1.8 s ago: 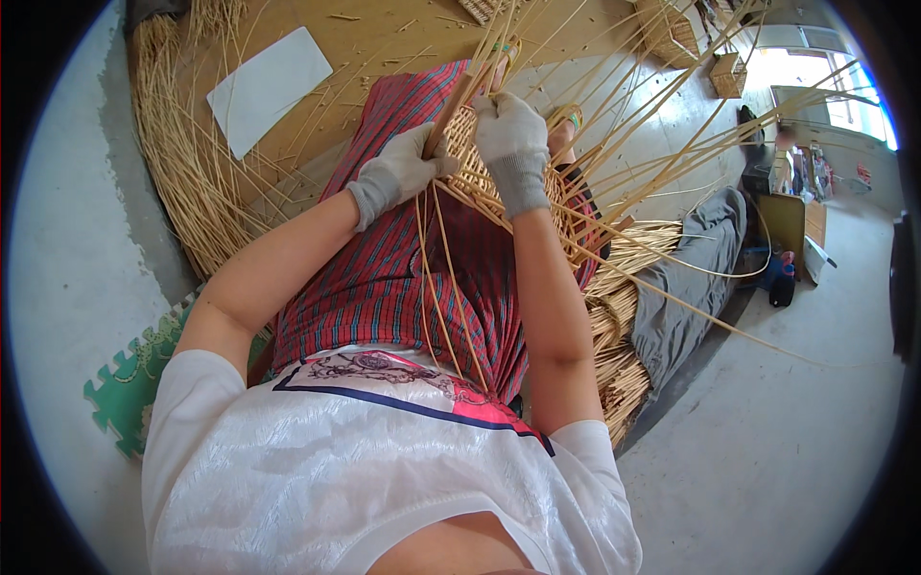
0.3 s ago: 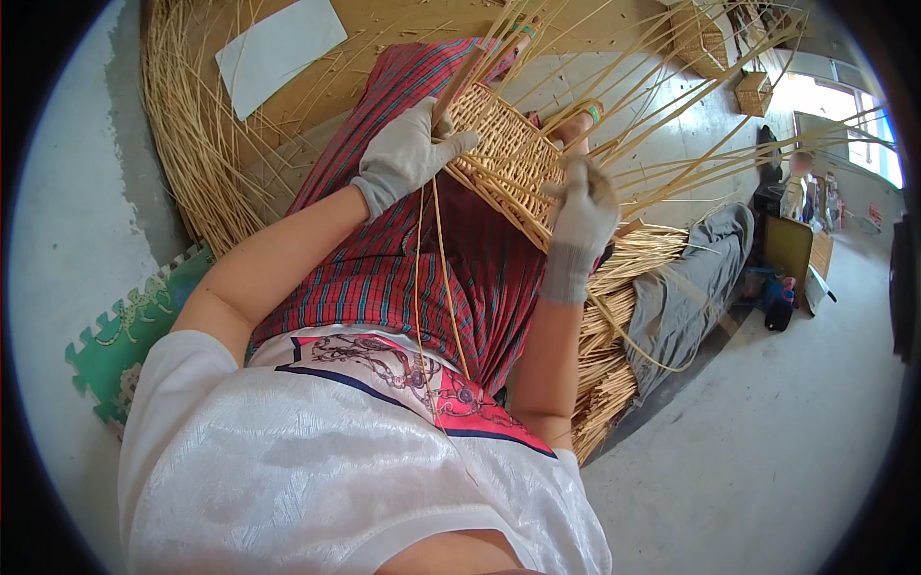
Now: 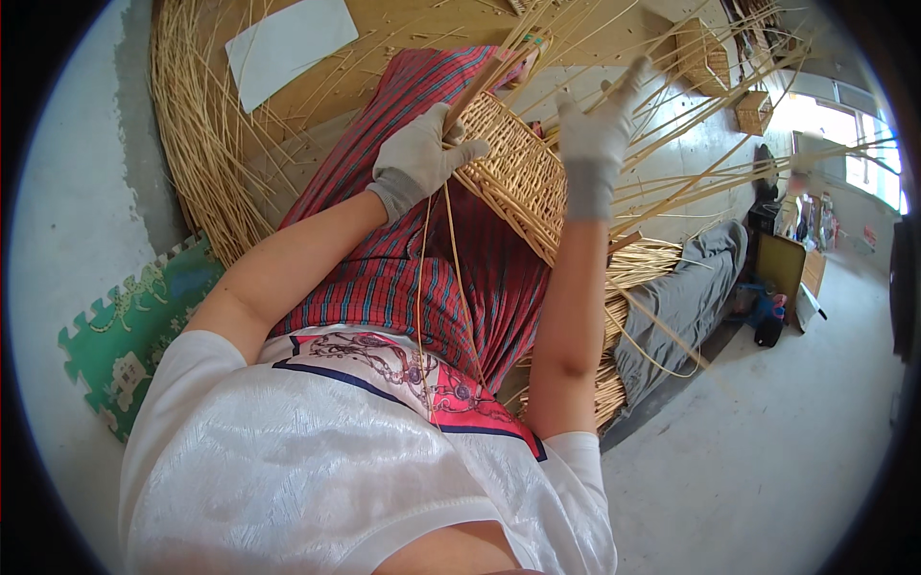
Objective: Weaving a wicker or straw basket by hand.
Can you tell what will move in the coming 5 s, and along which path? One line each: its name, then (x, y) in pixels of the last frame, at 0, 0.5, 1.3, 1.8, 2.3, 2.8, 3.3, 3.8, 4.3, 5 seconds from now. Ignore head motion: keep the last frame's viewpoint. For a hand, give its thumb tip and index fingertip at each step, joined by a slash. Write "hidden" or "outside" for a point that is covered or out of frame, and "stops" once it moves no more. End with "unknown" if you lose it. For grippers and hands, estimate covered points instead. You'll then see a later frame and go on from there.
partly woven wicker basket: (515, 170) (517, 160) (518, 173) (517, 174) (506, 167) (523, 182) (526, 183) (519, 190) (505, 170) (511, 174)
left hand: (488, 148)/(451, 136) (486, 150)/(462, 114) (476, 188)/(499, 179) (471, 175)/(482, 167) (468, 182)/(497, 166) (468, 187)/(499, 161) (509, 196)/(492, 181) (513, 220)/(557, 199) (513, 224)/(538, 217) (518, 222)/(539, 208)
right hand: (578, 102)/(624, 72) (482, 205)/(528, 154) (607, 163)/(638, 142) (565, 218)/(621, 202) (487, 211)/(553, 168) (600, 287)/(601, 279) (614, 136)/(651, 105) (585, 267)/(607, 251) (594, 145)/(604, 140) (564, 256)/(568, 240)

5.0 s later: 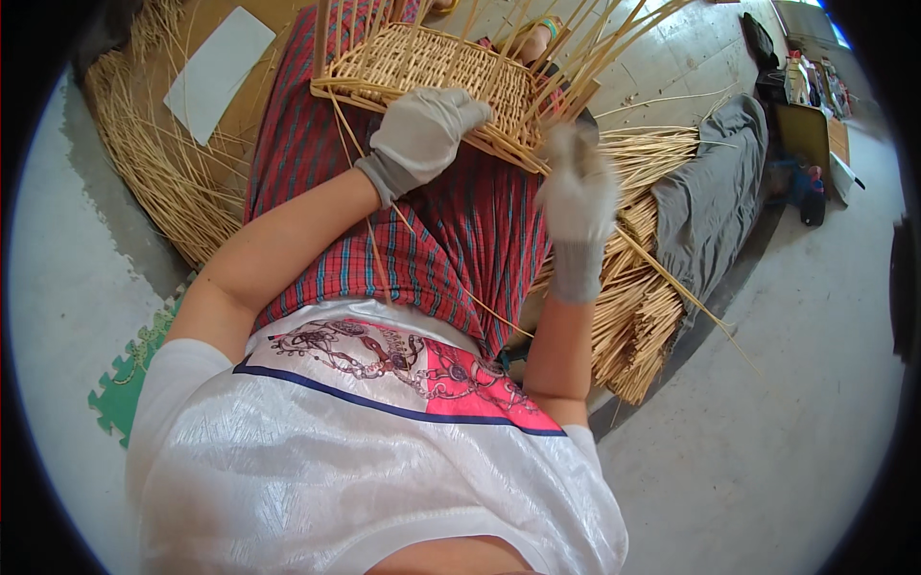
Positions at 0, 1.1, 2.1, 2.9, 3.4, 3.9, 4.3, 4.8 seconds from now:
partly woven wicker basket: (439, 83) (432, 80) (430, 80) (439, 57) (439, 55) (446, 50) stops
left hand: (469, 130)/(487, 106) (499, 150)/(515, 136) (493, 148)/(531, 124) (511, 110)/(524, 80) (530, 135)/(532, 90) (569, 96)/(566, 82) (557, 89)/(559, 92) (535, 117)/(562, 97)
right hand: (527, 144)/(529, 128) (551, 156)/(541, 153) (556, 114)/(635, 87) (548, 117)/(575, 97) (720, 193)/(707, 161) (706, 199)/(685, 173) (640, 51)/(649, 32) (563, 148)/(566, 138)

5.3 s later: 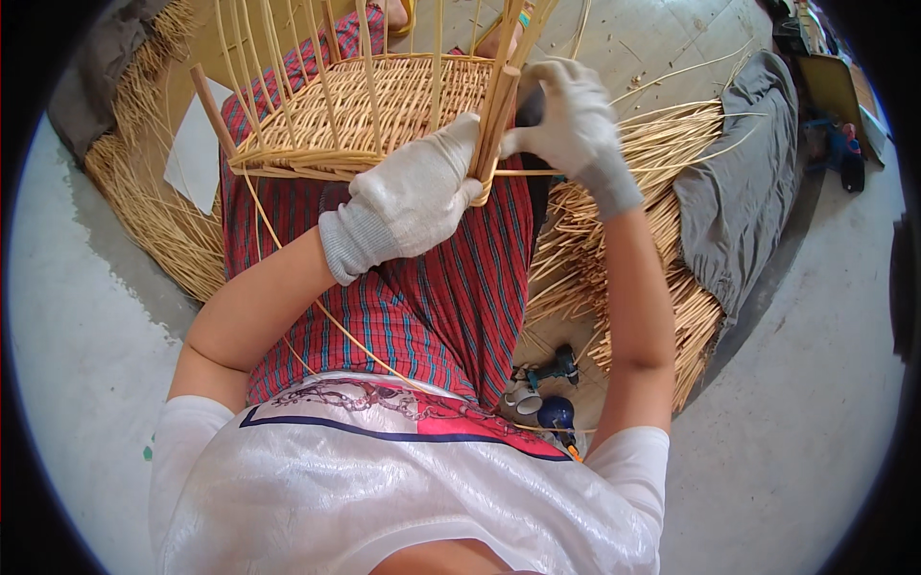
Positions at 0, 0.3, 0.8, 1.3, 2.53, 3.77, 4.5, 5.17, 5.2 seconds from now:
partly woven wicker basket: (371, 112) (353, 115) (409, 169) (373, 145) (375, 153) (386, 159) stops
left hand: (477, 186)/(489, 147) (482, 177)/(478, 141) (334, 272)/(324, 232) (291, 173)/(282, 148) (302, 174)/(292, 151) (334, 145)/(301, 155) (340, 175)/(300, 125) (356, 183)/(373, 147) (359, 184)/(378, 150)
right hand: (499, 144)/(537, 76) (497, 175)/(530, 131) (488, 231)/(504, 206) (396, 193)/(406, 178) (348, 267)/(307, 232) (467, 233)/(488, 197) (400, 73)/(412, 14) (449, 172)/(462, 130) (437, 146)/(451, 100)

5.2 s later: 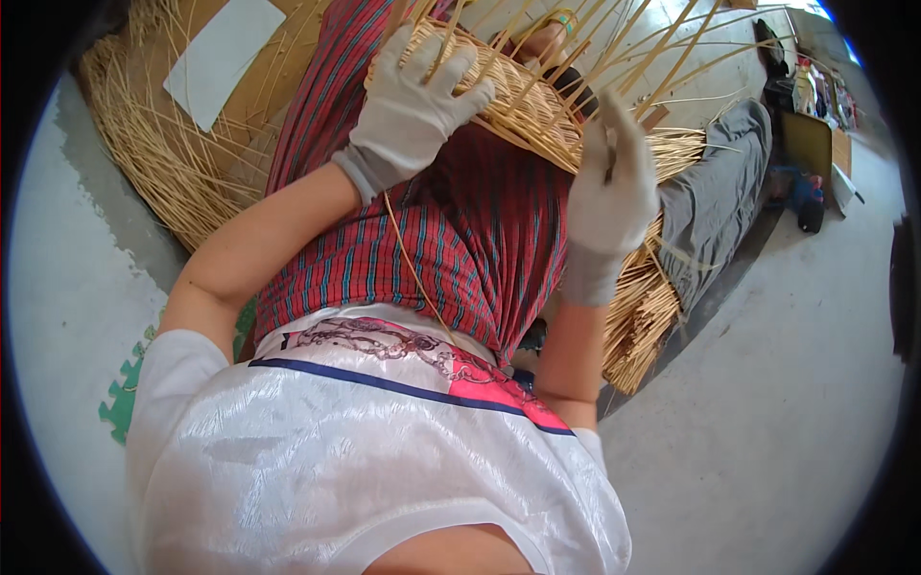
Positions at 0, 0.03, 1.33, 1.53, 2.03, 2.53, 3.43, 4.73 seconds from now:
partly woven wicker basket: (504, 98) (509, 99) (508, 93) (520, 95) (556, 117) (547, 113) (504, 89) (504, 89)
left hand: (458, 110)/(492, 84) (467, 110)/(506, 87) (473, 133)/(522, 99) (478, 134)/(530, 110) (488, 127)/(518, 105) (439, 61)/outside (357, 64)/(359, 4) outside
right hand: (582, 123)/(601, 98) (585, 101)/(606, 76) (629, 85)/(658, 52) (599, 241)/(614, 227) (454, 276)/(455, 272) (428, 269)/(446, 265) (426, 298)/(426, 301) (656, 286)/(693, 247)

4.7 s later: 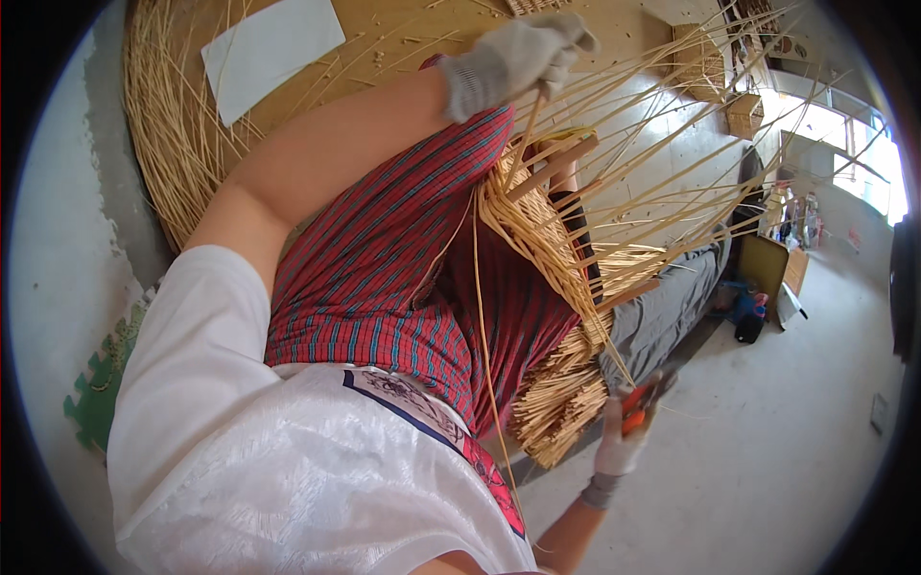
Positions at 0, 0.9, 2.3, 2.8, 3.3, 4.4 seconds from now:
partly woven wicker basket: (544, 237) (544, 237) (544, 237) (544, 237) (544, 237) (529, 219)
orange-handled pruning shears: (640, 402) (541, 212) (572, 363) stops
long wicker rod: (532, 118) (382, 62) (585, 387) (612, 347) (589, 356) (543, 347)
left hand: (580, 29)/(595, 56) (367, 1)/(421, 15) (570, 367)/(579, 360) (518, 279)/(533, 263) (492, 294)/(502, 293) (473, 281)/(487, 280)
right hand: (606, 400)/(641, 375) (572, 212)/(577, 198) (603, 399)/(604, 373) (619, 362)/(619, 352) (593, 358)/(595, 352) (529, 344)/(553, 337)

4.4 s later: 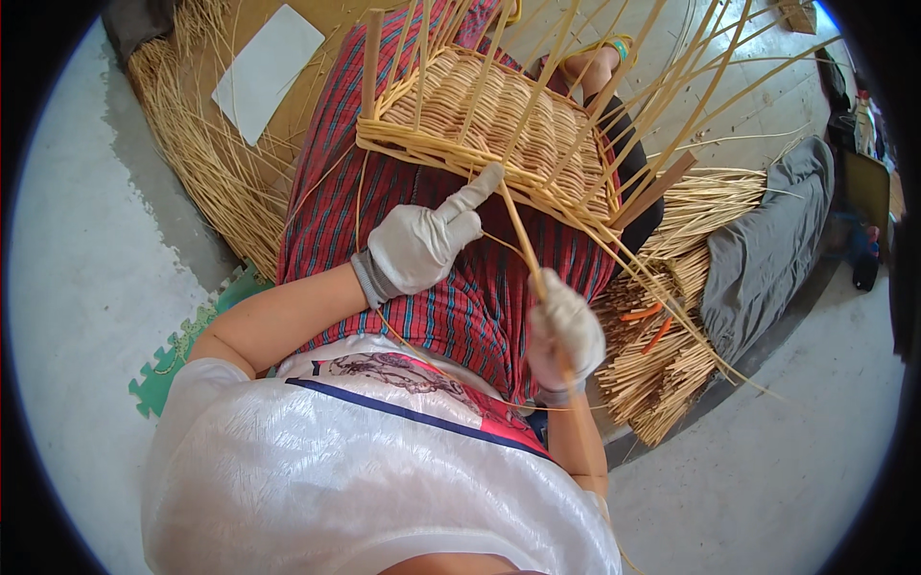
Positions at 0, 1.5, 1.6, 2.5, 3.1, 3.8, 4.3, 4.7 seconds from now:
partly woven wicker basket: (492, 137) (487, 132) (485, 126) (501, 132) (493, 127) (515, 128) (520, 123) (513, 205)
left hand: (462, 228)/(469, 223) (566, 207)/(605, 198) (567, 205)/(601, 195) (559, 214)/(600, 168) (570, 206)/(581, 180) (582, 224)/(607, 183) (592, 223)/(607, 196) (491, 354)/(481, 312)
right hand: (534, 298)/(553, 286) (637, 172)/(662, 142) (619, 124)/(643, 103) (657, 136)/(689, 95) (600, 215)/(664, 156) (611, 235)/(605, 206) (607, 162)/(652, 76) (622, 196)/(670, 169)

